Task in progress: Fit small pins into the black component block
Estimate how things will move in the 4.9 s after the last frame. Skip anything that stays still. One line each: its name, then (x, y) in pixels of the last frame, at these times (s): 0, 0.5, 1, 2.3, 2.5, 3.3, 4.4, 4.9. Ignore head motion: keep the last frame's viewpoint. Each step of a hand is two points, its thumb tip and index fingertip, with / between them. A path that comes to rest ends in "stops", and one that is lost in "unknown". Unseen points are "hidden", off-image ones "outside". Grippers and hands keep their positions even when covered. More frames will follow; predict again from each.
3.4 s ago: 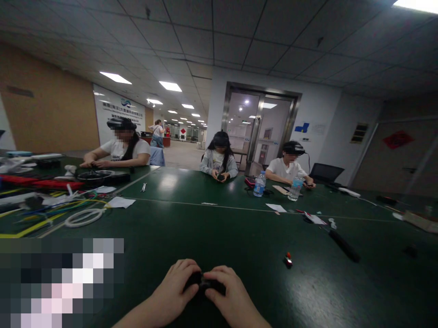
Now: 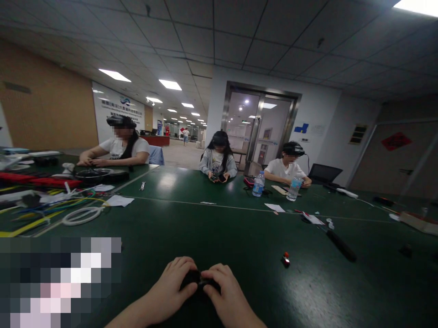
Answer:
small metal pin piece: (202, 282) (201, 283) (203, 282) (204, 279) (205, 276) (229, 252) (242, 246) (242, 246)
right hand: (208, 288)/(198, 277) (208, 290)/(199, 279) (208, 289)/(199, 281) (210, 287)/(201, 277) (210, 283)/(203, 271) (232, 255)/(228, 247) (243, 251)/(240, 243) (241, 251)/(240, 243)

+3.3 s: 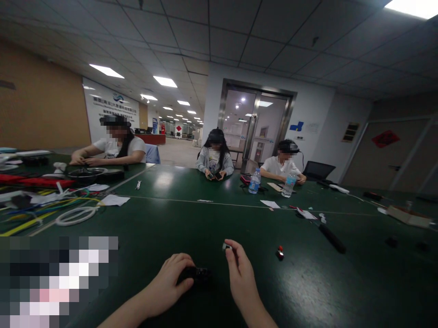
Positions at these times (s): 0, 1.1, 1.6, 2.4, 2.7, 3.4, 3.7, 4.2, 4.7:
small metal pin piece: (225, 247) (238, 240) (238, 240) (226, 245) (208, 263) (201, 274) (200, 277) stops
right hand: (228, 250)/(224, 242) (238, 245)/(235, 238) (237, 245)/(236, 238) (226, 250)/(226, 241) (210, 267)/(206, 260) (205, 279)/(198, 273) (204, 282)/(196, 276) (204, 283)/(197, 276) (202, 285)/(197, 276)

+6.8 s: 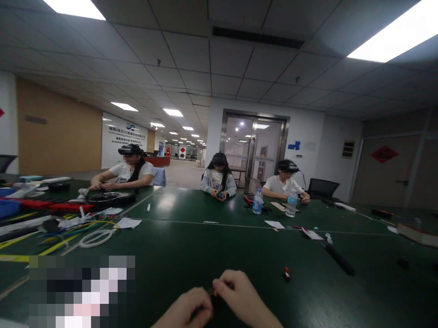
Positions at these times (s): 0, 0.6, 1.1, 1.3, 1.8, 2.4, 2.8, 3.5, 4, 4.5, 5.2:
small metal pin piece: (211, 292) (212, 303) (207, 306) (206, 307) (207, 303) (219, 284) (227, 277) (236, 270) (240, 268) (241, 267) (245, 265)
left hand: (207, 306)/(209, 309) (199, 308)/(207, 291) (200, 307)/(205, 295) (201, 304)/(205, 293) (197, 309)/(203, 295) (200, 307)/(204, 296) (201, 303)/(204, 294) (198, 308)/(203, 295) (197, 307)/(203, 288) (199, 306)/(205, 292) (199, 302)/(205, 292)
right hand: (213, 285)/(212, 298) (212, 307)/(207, 291) (212, 303)/(207, 294) (211, 304)/(206, 295) (211, 300)/(207, 292) (220, 281)/(217, 274) (227, 274)/(225, 267) (236, 265)/(233, 260) (240, 263)/(237, 258) (241, 262)/(239, 257) (244, 261)/(242, 258)

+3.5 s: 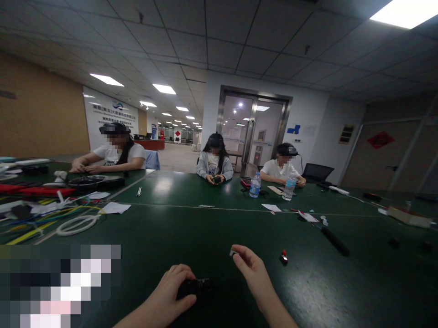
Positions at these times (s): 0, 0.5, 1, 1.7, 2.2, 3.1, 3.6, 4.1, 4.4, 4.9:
small metal pin piece: (233, 252) (236, 250) (238, 249) (241, 248) (247, 244) (248, 245) (243, 247) (221, 262) (206, 281) (203, 288)
right hand: (234, 254)/(231, 247) (239, 251)/(235, 245) (240, 250)/(237, 244) (243, 249)/(241, 244) (248, 246)/(247, 243) (249, 245)/(248, 244) (244, 248)/(244, 246) (222, 266)/(220, 259) (209, 288)/(204, 281) (207, 295)/(201, 289)

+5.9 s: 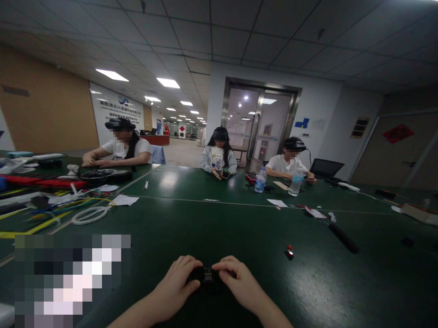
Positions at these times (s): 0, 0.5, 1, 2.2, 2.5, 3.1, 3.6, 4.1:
small metal pin piece: (208, 274) (208, 275) (209, 273) (207, 273) (207, 274) (208, 272) (225, 255) (237, 246)
right hand: (221, 272)/(211, 271) (222, 277)/(210, 272) (222, 278)/(211, 268) (211, 281)/(208, 273) (211, 280)/(208, 275) (212, 277)/(208, 272) (226, 260)/(222, 254) (239, 248)/(236, 241)

